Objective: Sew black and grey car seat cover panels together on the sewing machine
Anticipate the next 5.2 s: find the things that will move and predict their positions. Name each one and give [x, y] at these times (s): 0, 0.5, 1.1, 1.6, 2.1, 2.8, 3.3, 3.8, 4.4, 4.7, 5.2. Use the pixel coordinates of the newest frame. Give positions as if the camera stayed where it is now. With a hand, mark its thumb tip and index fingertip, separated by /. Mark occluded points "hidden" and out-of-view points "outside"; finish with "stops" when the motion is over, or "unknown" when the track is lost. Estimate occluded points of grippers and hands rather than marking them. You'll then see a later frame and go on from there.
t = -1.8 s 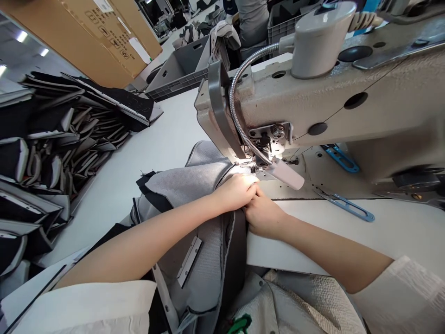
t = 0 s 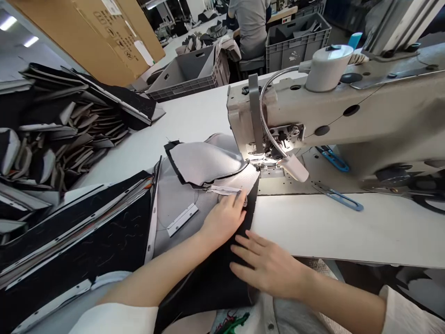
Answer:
black and grey car seat cover with orange stripe: [156, 232] [163, 223] [170, 222] [174, 220] [178, 211] [177, 208] [178, 209] [178, 206] [176, 208] [173, 204] [176, 201]
left hand: [238, 212]/[243, 192] [236, 214]/[243, 204] [243, 218]/[255, 214] [249, 207]/[259, 204] [253, 185]/[258, 185] [251, 184]/[259, 183] [249, 186]/[259, 178] [251, 183]/[257, 182] [249, 194]/[249, 167] [234, 201]/[245, 193] [244, 192]/[256, 179]
right hand: [245, 264]/[234, 258] [246, 254]/[240, 241] [246, 252]/[238, 239] [254, 240]/[243, 227] [261, 210]/[249, 204] [271, 179]/[261, 173] [266, 182]/[259, 173] [271, 184]/[265, 186] [236, 221]/[234, 218] [231, 222]/[229, 210] [244, 211]/[240, 210]

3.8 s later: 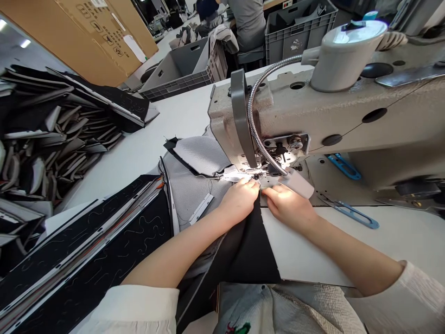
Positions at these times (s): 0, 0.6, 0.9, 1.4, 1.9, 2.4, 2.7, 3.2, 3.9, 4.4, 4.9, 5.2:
black and grey car seat cover with orange stripe: [165, 225] [161, 229] [160, 223] [162, 220] [165, 215] [166, 212] [167, 208] [169, 200] [171, 198] [170, 199] [171, 200] [176, 200]
left hand: [249, 193]/[256, 192] [245, 209]/[245, 177] [229, 217]/[242, 206] [240, 205]/[254, 188] [240, 208]/[252, 190] [242, 200]/[256, 183] [245, 197]/[252, 189] [245, 201]/[255, 190] [250, 197]/[258, 182] [246, 207]/[256, 185] [246, 209]/[254, 185] [246, 220]/[254, 195]
right hand: [271, 195]/[265, 196] [232, 238]/[230, 233] [226, 239]/[224, 224] [241, 227]/[236, 225] [254, 228]/[247, 216] [256, 226]/[248, 216] [259, 235]/[244, 221] [267, 232]/[247, 219] [254, 240]/[237, 225] [227, 253]/[225, 244] [215, 281]/[214, 274] [209, 289]/[209, 292]

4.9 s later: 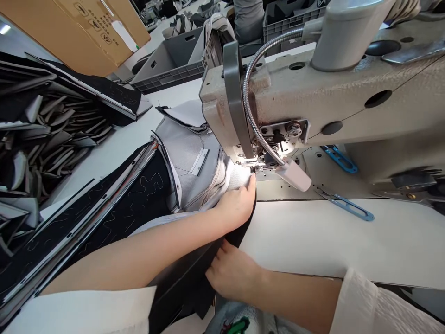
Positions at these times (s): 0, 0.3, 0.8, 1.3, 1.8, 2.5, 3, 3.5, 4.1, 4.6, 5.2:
black and grey car seat cover with orange stripe: [163, 195] [169, 195] [164, 189] [162, 194] [161, 190] [162, 192] [159, 193] [155, 207] [145, 210] [143, 201] [140, 180]
left hand: [242, 203]/[250, 179] [242, 214]/[251, 189] [243, 201]/[251, 175] [239, 215]/[250, 190] [246, 219]/[250, 183] [244, 214]/[250, 182] [245, 218]/[249, 186] [236, 281]/[254, 232] [225, 255]/[247, 227] [226, 223]/[249, 202] [232, 195]/[249, 186]
right hand: [210, 276]/[210, 269] [204, 284]/[204, 286] [195, 272]/[189, 268] [193, 311]/[194, 301] [221, 293]/[212, 278] [232, 287]/[222, 266] [246, 271]/[236, 252] [250, 273]/[236, 259] [247, 279]/[237, 264] [256, 274]/[242, 258] [251, 243]/[242, 228]

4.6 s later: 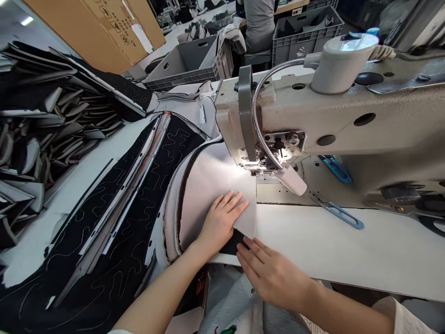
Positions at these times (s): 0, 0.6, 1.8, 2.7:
black and grey car seat cover with orange stripe: [149, 193] [149, 174] hidden [144, 166]
left hand: [224, 221]/[248, 203] [232, 195]/[248, 188] unknown
right hand: [249, 270]/[237, 255] [246, 241]/[239, 227] [247, 221]/[241, 208] [250, 222]/[242, 210]

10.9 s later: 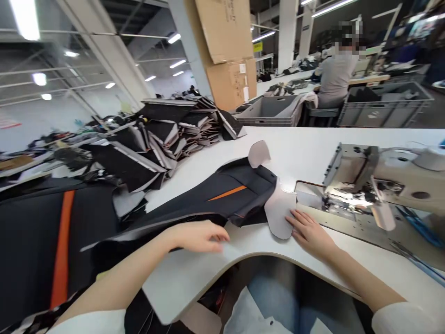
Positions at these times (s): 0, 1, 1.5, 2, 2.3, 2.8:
black and grey car seat cover with orange stripe: [212, 199] [217, 215] [209, 212] [197, 217] [199, 218] [225, 204]
left hand: [219, 236]/[220, 233] [241, 209]/[244, 200] [237, 209]/[242, 201] [238, 214]/[245, 207] [240, 216]/[246, 209] [286, 218]/[294, 190]
right hand: [292, 230]/[284, 216] [312, 219]/[316, 219] [316, 220]/[314, 218] [308, 216]/[304, 201] [289, 221]/[272, 220] [300, 230]/[294, 232]

